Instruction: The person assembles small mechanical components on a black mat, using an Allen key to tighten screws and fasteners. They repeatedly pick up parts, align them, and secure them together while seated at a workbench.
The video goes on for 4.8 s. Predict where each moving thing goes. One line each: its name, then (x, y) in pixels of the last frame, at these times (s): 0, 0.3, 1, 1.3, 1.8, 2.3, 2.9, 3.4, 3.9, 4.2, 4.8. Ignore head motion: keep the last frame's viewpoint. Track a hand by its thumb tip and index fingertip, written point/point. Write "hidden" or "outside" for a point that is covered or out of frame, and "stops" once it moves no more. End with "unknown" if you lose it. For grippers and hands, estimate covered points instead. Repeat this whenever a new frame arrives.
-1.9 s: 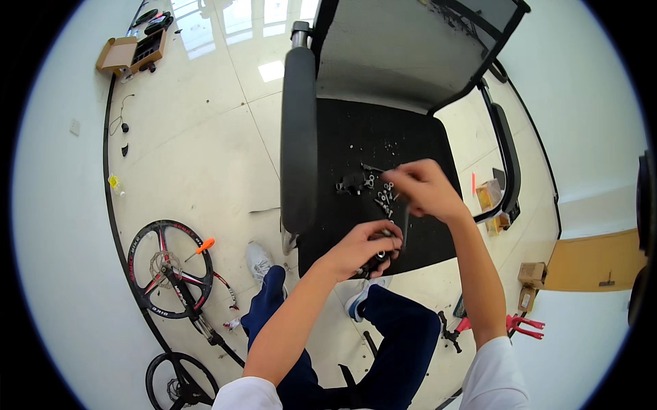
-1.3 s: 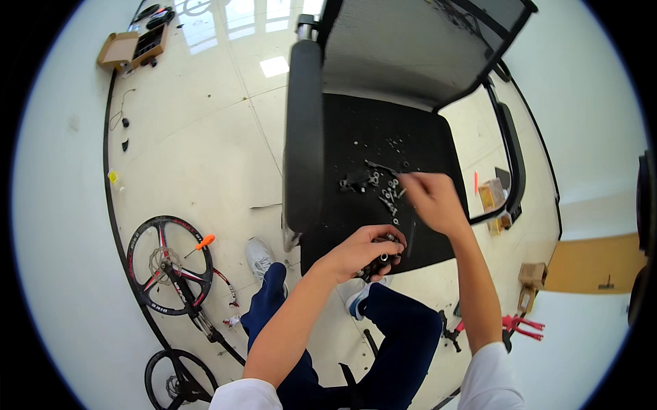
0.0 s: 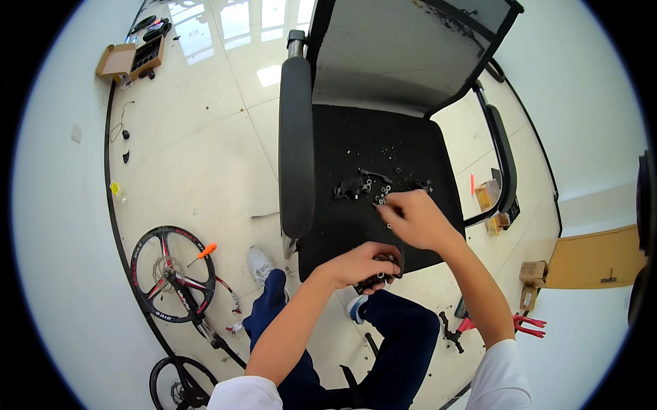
black brake caliper with silver ring: (376, 277) (356, 247) (360, 248) (369, 251) (365, 278) (362, 244) (382, 250) (374, 249) (378, 257) stops
large L-shaped Allen key: (401, 256) (395, 244) (401, 246) (402, 262) (396, 259) (390, 256) (398, 267) (410, 242) (414, 237) (411, 247) (403, 272)
left hand: (396, 272)/(400, 270) (373, 223)/(376, 223) (371, 228)/(380, 232) (379, 229)/(387, 234) (385, 252)/(390, 257) (367, 220)/(376, 222) (383, 228)/(389, 231) (376, 222)/(385, 224) (385, 229)/(395, 234) (395, 250)/(395, 247) (382, 229)/(392, 235)
right hand: (384, 208)/(396, 214) (405, 258)/(417, 271) (411, 265)/(412, 258) (410, 295)/(417, 285) (336, 258)/(350, 245) (387, 287)/(407, 294) (386, 288)/(405, 294) (421, 249)/(424, 263) (429, 207)/(427, 225) (378, 251)/(394, 270) (401, 285)/(387, 278)

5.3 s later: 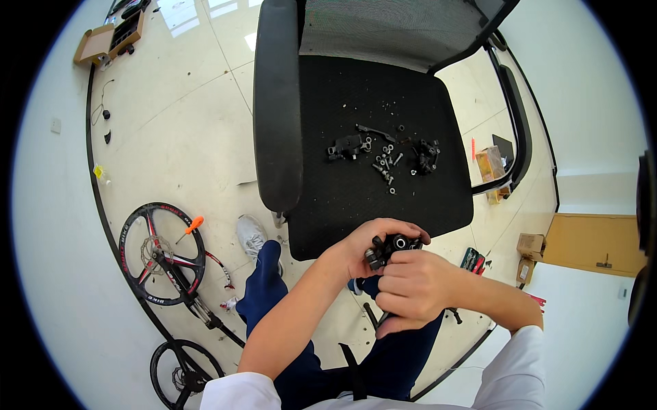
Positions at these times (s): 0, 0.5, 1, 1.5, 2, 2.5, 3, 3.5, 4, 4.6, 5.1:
black brake caliper with silver ring: (391, 248) (376, 239) (382, 242) (367, 208) (359, 195) (355, 181) (352, 182) (373, 178) (370, 179) (378, 180) (380, 179)
large L-shaped Allen key: (384, 317) (412, 257) (415, 237) (380, 231) (398, 176) (401, 183) (385, 196) (397, 192) (418, 189) (411, 193) (401, 188)
silver bolt with washer: (377, 168) (377, 168) (377, 168) (377, 168) (378, 167) (382, 167) (365, 196) (381, 193) (398, 189) (391, 191) (398, 189)
left hand: (414, 231)/(421, 242) (396, 212)/(407, 223) (397, 224)/(400, 237) (372, 174)/(374, 180) (357, 164)/(366, 171) (349, 162)/(359, 154) (351, 168)/(355, 158) (374, 183)/(356, 164) (373, 176)/(372, 171) (382, 190)/(375, 167) (386, 187)/(374, 166)
right hand: (381, 335)/(400, 298) (377, 270)/(398, 254) (397, 295)/(412, 285) (381, 200)/(376, 203) (387, 172)/(393, 170) (382, 176)/(385, 172) (369, 205)/(370, 198) (382, 198)/(386, 194) (399, 198)/(400, 189) (392, 196)/(393, 194) (406, 178)/(394, 197)

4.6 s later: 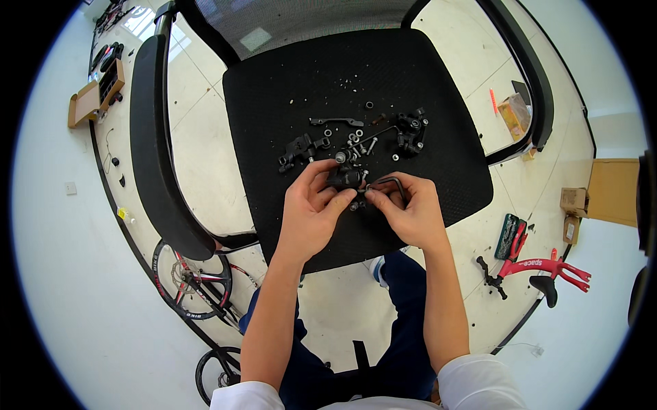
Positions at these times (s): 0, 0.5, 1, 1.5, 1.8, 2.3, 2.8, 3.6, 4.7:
black brake caliper with silver ring: (347, 180) (349, 179) (346, 179) (360, 190) (345, 185) (337, 185) (334, 192) (334, 198) (314, 189)
large L-shaped Allen key: (396, 186) (381, 182) (394, 211) (407, 241) (396, 245) (380, 229) (386, 249) (372, 252) (383, 182)
silver bolt with washer: (364, 191) (371, 188) (372, 187) (372, 205) (365, 197) hidden hidden hidden hidden
left hand: (352, 192)/(341, 165) (355, 188)/(341, 163) (351, 189)/(340, 162) (366, 203)/(351, 175) (357, 197)/(342, 172) (350, 194)/(337, 165) (352, 201)/(349, 178) (353, 202)/(347, 188) (334, 197)/(330, 165)
right hand: (372, 194)/(374, 190) (384, 168)/(376, 194) (385, 176)/(386, 204) (379, 179)/(388, 215) (375, 185)/(383, 226) (372, 185)/(372, 219) (369, 181)/(375, 219) (364, 184)/(374, 220) (382, 136)/(384, 142)

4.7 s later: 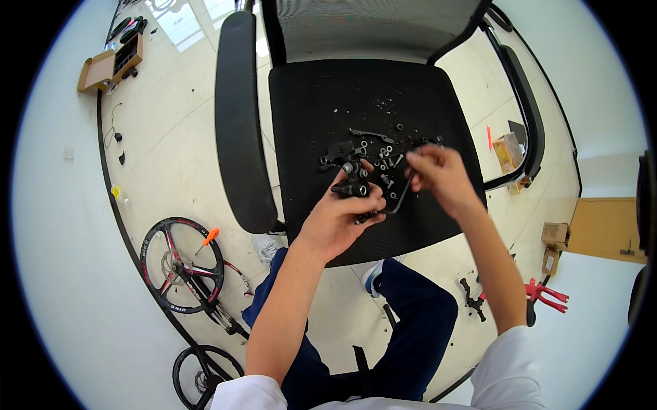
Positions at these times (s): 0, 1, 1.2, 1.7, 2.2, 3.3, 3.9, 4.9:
black brake caliper with silver ring: (354, 188) (348, 197) (366, 202) (365, 195) (361, 203) (367, 206) (361, 200) (371, 202)
large L-shaped Allen key: (404, 192) (400, 218) (383, 231) (385, 201) (387, 174) hidden (393, 224) (393, 175)
left hand: (373, 196)/(369, 170) (355, 173)/(360, 176) (375, 185)/(374, 187) (380, 185)/(377, 188) (373, 181)/(372, 187) (376, 184)/(374, 189) (374, 180)/(373, 183) (385, 184)/(385, 187)
right hand: (410, 154)/(408, 160) (423, 206)/(421, 244) (376, 261)/(360, 246) (400, 229)/(376, 220) (404, 209)/(382, 196) (402, 245)/(378, 229) (404, 225)/(389, 218) (410, 224)/(388, 200)

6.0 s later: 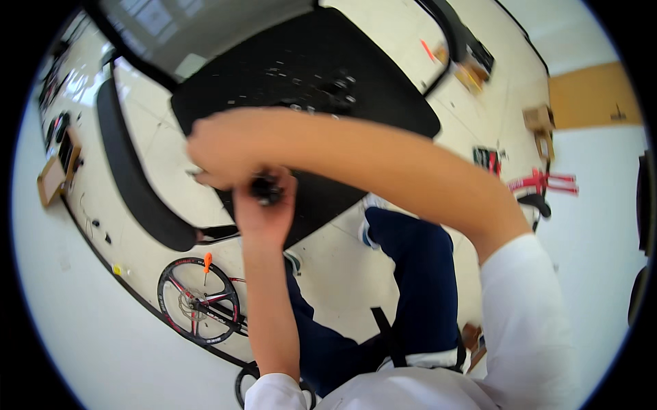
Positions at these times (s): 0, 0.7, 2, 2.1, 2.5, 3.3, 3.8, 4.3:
black brake caliper with silver ring: (266, 187) (223, 195) (292, 196) (305, 199) (264, 169) (301, 151) (288, 153) (291, 165)
large L-shaped Allen key: (195, 172) (221, 159) (303, 216) (318, 217) (316, 225) (357, 109) (367, 131) (367, 131)
black brake caliper: (245, 143) (245, 143) (245, 143) (245, 143) (245, 143) (249, 142) (250, 151) (244, 157)
left hand: (229, 171)/(252, 158) (205, 170)/(228, 167) (289, 161)/(300, 166) (301, 165)/(311, 171) (276, 152)/(273, 151) (259, 152)/(236, 138) (247, 155)/(241, 157) (224, 152)/(230, 140)
right hand: (207, 188)/(231, 171) (228, 139)/(249, 128) (287, 295)/(312, 271) (296, 296)/(319, 277) (293, 186)/(299, 193) (364, 104)/(368, 102) (296, 157)/(290, 145) (287, 111)/(289, 109)

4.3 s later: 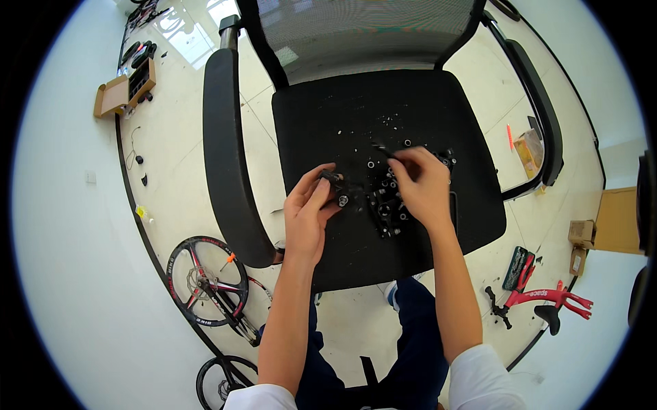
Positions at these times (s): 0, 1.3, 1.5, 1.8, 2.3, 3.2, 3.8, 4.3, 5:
black brake caliper: (344, 192) (368, 194) (367, 195) (359, 193) (348, 207) (352, 211) (359, 221) (359, 224) (360, 230)
black caliper mounting bracket: (384, 151) (380, 198) (383, 187) (383, 197) (351, 196) (356, 200) (357, 212) (356, 214) (357, 220)
small silver nut: (429, 191) (429, 191) (429, 191) (429, 191) (429, 191) (429, 191) (430, 189) (431, 188) (400, 207)
left hand: (327, 178)/(334, 166) (367, 195)/(366, 172) (365, 197)/(362, 175) (359, 190)/(351, 181) (342, 196)/(343, 195) (346, 199)/(344, 190) (344, 207)/(344, 200) (342, 210)/(340, 206) (344, 226)/(344, 222)
right hand: (396, 165)/(398, 162) (387, 212)/(383, 196) (394, 208)/(390, 192) (398, 207)/(396, 192) (375, 215)/(373, 206) (375, 222)/(369, 209) (397, 207)/(397, 197) (433, 195)/(434, 187) (407, 212)/(404, 201)

